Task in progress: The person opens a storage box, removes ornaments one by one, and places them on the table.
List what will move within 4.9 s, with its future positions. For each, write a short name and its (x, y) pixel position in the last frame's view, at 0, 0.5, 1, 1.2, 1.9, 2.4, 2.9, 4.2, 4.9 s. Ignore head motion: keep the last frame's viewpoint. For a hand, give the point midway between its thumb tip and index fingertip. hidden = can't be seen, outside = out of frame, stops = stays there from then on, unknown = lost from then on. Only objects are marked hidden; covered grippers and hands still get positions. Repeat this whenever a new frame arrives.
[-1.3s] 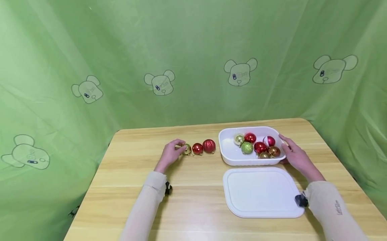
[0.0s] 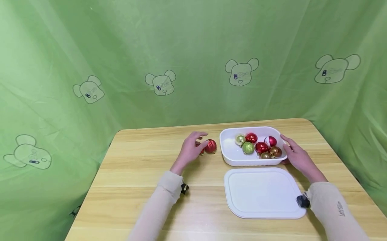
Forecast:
green glitter ball ornament: (248, 148) (248, 148) (248, 148) (248, 148) (248, 152) (247, 154) (248, 149) (237, 141) (224, 139)
left hand: (217, 137) (245, 139) (257, 141) (259, 141) (262, 149) (261, 151) (262, 147) (249, 139) (236, 137)

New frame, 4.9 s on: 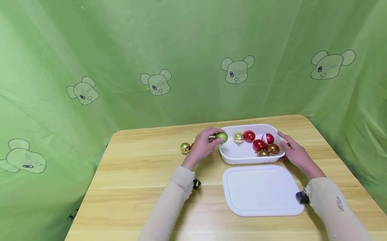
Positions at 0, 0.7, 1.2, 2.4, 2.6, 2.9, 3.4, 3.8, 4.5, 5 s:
green glitter ball ornament: (221, 138) (203, 138) (186, 141) (173, 147) stops
left hand: (233, 135) (214, 136) (197, 137) (185, 143) (185, 143) (186, 144) (186, 144) (186, 143) (206, 139) (232, 138)

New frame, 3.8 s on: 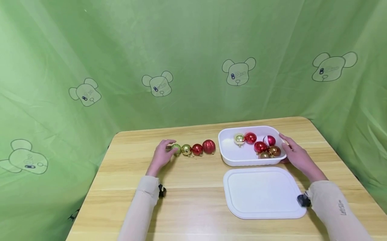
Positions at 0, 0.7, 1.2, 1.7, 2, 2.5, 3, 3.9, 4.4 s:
left hand: (187, 144) (207, 140) (233, 139) (252, 139) (253, 139) (252, 141) (252, 144) (252, 140) (251, 137)

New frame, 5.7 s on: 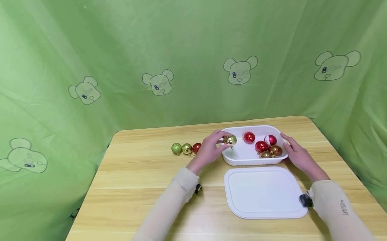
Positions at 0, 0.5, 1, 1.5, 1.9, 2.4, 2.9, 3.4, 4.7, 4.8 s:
pale gold ball ornament: (231, 140) (216, 141) (203, 144) (189, 147) (176, 147) (167, 145) (164, 146) (164, 150) stops
left hand: (240, 140) (227, 141) (212, 143) (199, 147) (187, 147) (178, 145) stops

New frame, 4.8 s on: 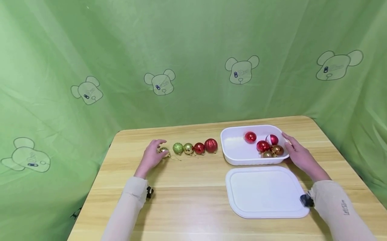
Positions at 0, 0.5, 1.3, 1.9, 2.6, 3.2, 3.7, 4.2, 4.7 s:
bronze ball ornament: (267, 155) (267, 155) (267, 155) (267, 155) (266, 154) (263, 153) (262, 152) (260, 149) (257, 144)
left hand: (177, 146) (190, 141) (249, 143) (275, 149) (279, 153) (275, 153) (276, 151) (276, 147) (272, 142)

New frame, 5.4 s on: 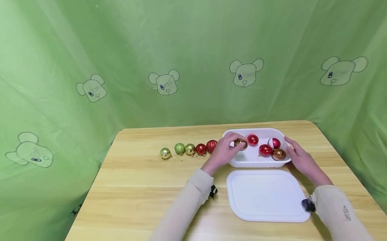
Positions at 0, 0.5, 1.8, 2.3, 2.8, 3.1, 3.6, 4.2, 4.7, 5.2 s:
bronze ball ornament: (241, 144) (229, 147) (215, 155) (215, 160) (216, 161) (215, 161) (212, 161) (206, 161) stops
left hand: (254, 142) (243, 145) (230, 154) (229, 159) (230, 159) (229, 160) (227, 161) (227, 160) (239, 154) (262, 154)

